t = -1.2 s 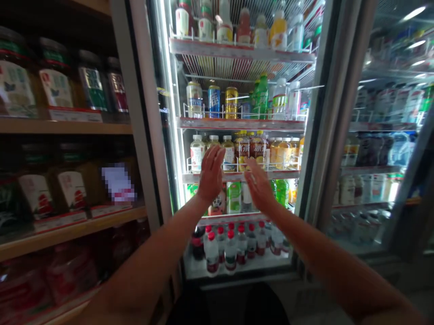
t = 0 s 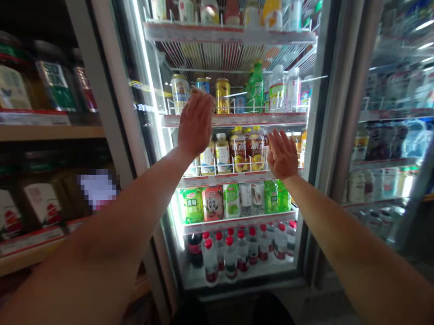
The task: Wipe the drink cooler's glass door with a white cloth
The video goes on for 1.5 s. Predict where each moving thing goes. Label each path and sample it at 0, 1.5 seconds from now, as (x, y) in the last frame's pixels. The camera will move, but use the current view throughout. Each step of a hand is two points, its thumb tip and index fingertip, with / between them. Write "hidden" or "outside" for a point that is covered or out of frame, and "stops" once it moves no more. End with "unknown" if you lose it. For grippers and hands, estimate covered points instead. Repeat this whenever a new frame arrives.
white cleaning cloth: (202, 99) (198, 82)
left hand: (210, 121)/(217, 102) (205, 113)/(209, 88)
right hand: (270, 152)/(268, 132) (283, 100)/(284, 82)

